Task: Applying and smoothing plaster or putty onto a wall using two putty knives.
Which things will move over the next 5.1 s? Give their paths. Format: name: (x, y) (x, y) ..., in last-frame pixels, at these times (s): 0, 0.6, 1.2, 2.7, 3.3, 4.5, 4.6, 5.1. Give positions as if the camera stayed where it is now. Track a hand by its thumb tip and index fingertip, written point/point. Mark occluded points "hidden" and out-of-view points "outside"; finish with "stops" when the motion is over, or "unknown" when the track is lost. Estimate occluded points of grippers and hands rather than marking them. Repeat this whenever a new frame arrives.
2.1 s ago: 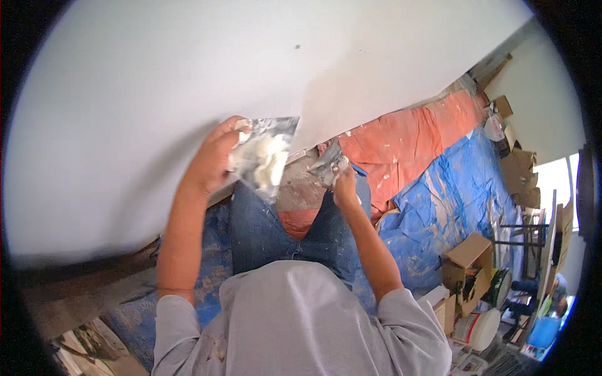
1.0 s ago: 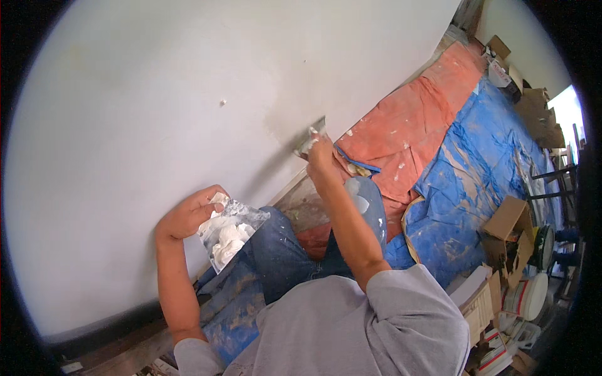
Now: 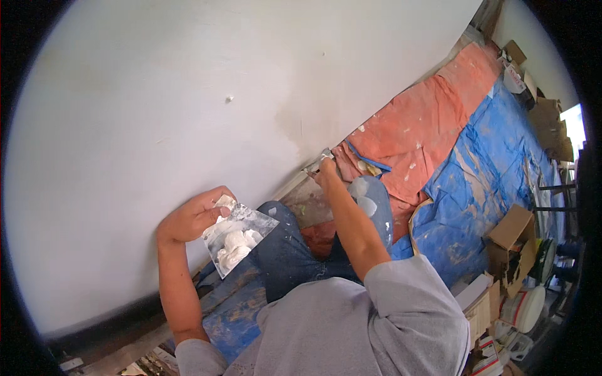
wide metal putty knife: (236, 233) (239, 223) (282, 221) (241, 254) (249, 259) (250, 259) (253, 256) (258, 254)
smaller metal putty knife: (319, 162) (301, 74) (315, 234) outside hidden hidden hidden hidden
left hand: (228, 209)/(235, 208) (237, 205)/(244, 205) (264, 224)/(269, 211) (217, 247)/(221, 240) (228, 252)/(231, 245) (230, 253)/(234, 245) (233, 251)/(238, 243) (237, 249)/(241, 240)
right hand: (322, 155)/(319, 152) (318, 53)/(304, 55) (337, 245)/(310, 239) outside unknown

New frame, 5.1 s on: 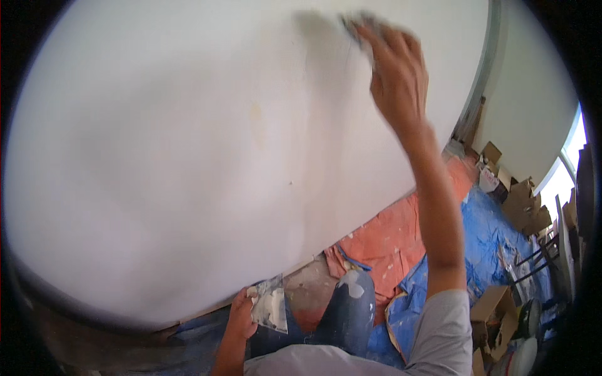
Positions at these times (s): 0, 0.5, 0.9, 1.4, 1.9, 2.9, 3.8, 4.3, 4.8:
wide metal putty knife: (269, 303) (262, 305) (275, 286) (292, 274) (296, 267) (269, 300) (272, 305) stops
smaller metal putty knife: (363, 29) (331, 167) (319, 232) (322, 275) (321, 274) (380, 132) (348, 189) (385, 83) (329, 144)
left hand: (254, 295)/(258, 290) (248, 298)/(254, 292) (260, 283)/(264, 276) (279, 276)/(283, 269) (279, 258)/(283, 254) (254, 297)/(257, 289) (255, 297)/(260, 291) stops
right hand: (377, 55)/(353, 28) (335, 187)/(321, 175) (327, 246)/(318, 233) (337, 290)/(322, 280) (346, 293)/(322, 290) (398, 153)/(380, 134) (349, 204)/(340, 190) (394, 105)/(378, 80) (349, 164)/(321, 154)

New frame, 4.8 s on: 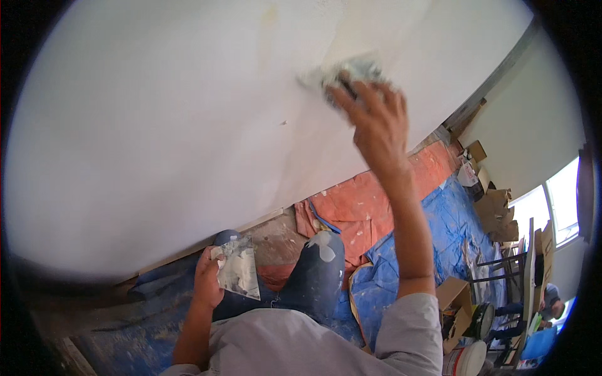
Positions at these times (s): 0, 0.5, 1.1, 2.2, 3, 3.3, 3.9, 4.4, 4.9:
wide metal putty knife: (237, 267) (248, 255) (274, 223) (238, 249) (233, 255) (240, 252) (259, 233) (247, 260) (247, 262)
smaller metal putty knife: (344, 79) (316, 172) (322, 222) (397, 50) (345, 123) (319, 169) (316, 225) (406, 54) (414, 50)
left hand: (221, 257)/(226, 249) (234, 253)/(237, 244) (255, 226)/(258, 217) (220, 244)/(223, 237) (220, 252)/(222, 242) (224, 249)/(226, 236) (240, 236)/(245, 225) (228, 256)/(230, 245) (229, 259)/(232, 251)
right hand: (362, 110)/(334, 87) (320, 192)/(310, 174) (338, 240)/(323, 225) (415, 77)/(400, 45) (348, 145)/(337, 126) (318, 185)/(311, 171) (335, 237)/(323, 223) (437, 89)/(418, 54) (436, 72)/(424, 48)

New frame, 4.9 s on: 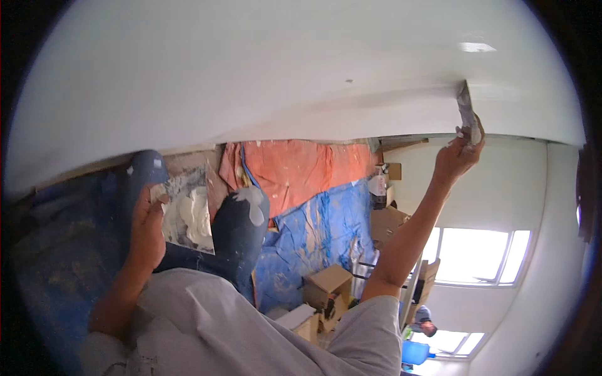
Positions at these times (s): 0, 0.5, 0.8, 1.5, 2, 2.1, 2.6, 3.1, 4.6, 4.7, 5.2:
wide metal putty knife: (186, 211) (182, 214) (200, 201) (216, 212) (174, 190) (160, 198) (171, 200) (176, 205) (169, 207) (172, 205) (174, 213)
smaller metal putty knife: (466, 109) (457, 114) (313, 189) (248, 228) (388, 158) (436, 133) (504, 92) (556, 109) (545, 128) (570, 133) (492, 88)
left hand: (164, 202)/(168, 190) (161, 205)/(167, 192) (176, 184)/(184, 167) (199, 190)/(209, 186) (145, 179)/(155, 169) (141, 188)/(148, 173) (150, 194)/(155, 179) (153, 197)/(160, 179) (150, 193)/(155, 182) (154, 199)/(155, 186) (154, 200)/(160, 190)
right hand: (467, 134)/(473, 115) (457, 141)/(462, 122) (327, 212)/(319, 196) (275, 257)/(250, 249) (381, 174)/(393, 153) (423, 157)/(440, 139) (485, 111)/(505, 94) (544, 125)/(559, 111) (536, 139)/(547, 129) (561, 144)/(568, 134) (475, 117)/(493, 94)

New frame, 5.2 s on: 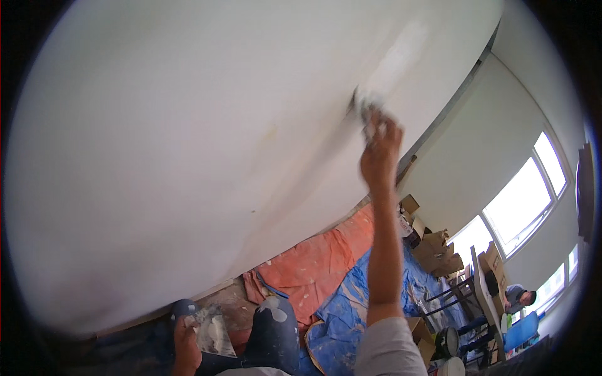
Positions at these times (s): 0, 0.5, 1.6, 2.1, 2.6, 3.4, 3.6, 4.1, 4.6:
wide metal putty knife: (211, 330) (214, 330) (221, 330) (211, 333) (219, 306) (243, 282) (249, 277) (218, 298) (218, 316)
smaller metal putty knife: (368, 106) (387, 160) (458, 29) (325, 167) (274, 259) (297, 294) (293, 286) (420, 140) (434, 34)
left hand: (194, 324)/(196, 318) (202, 331)/(201, 322) (204, 325)/(207, 316) (195, 327)/(198, 318) (204, 305)/(206, 296) (232, 271)/(235, 270) (233, 269)/(235, 266) (200, 296)/(202, 286) (207, 318)/(203, 308)
right hand: (377, 142)/(371, 111) (385, 170)/(381, 153) (456, 40)/(457, 25) (327, 191)/(320, 169) (272, 275)/(273, 260) (315, 308)/(295, 305) (309, 307)/(288, 301) (423, 170)/(428, 145) (435, 61)/(438, 34)

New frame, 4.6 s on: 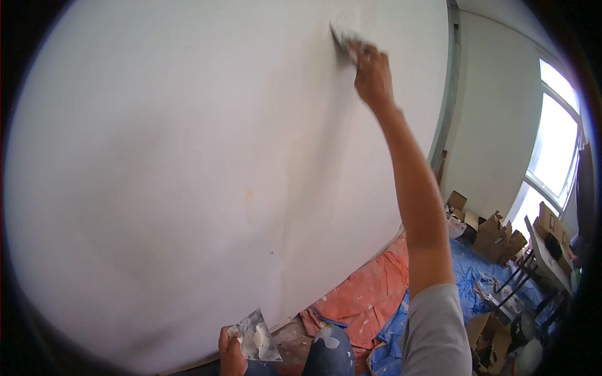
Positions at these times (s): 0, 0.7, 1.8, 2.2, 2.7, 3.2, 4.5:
wide metal putty knife: (254, 338) (253, 344) (262, 331) (244, 326) (266, 328) stops
smaller metal putty knife: (347, 44) (355, 29) (295, 328) (298, 325) (293, 323) (284, 325) (292, 328)
left hand: (245, 341)/(241, 332) (236, 340)/(238, 336) (249, 332)/(251, 326) (235, 325)/(238, 319) (247, 321)/(253, 317) (251, 321)/(255, 319) (245, 326)/(250, 322)
right hand: (364, 67)/(349, 43) (360, 30)/(345, 12) (294, 339)/(295, 317) (304, 342)/(299, 325) (313, 335)/(295, 329) (306, 341)/(286, 340) (313, 340)/(294, 338)

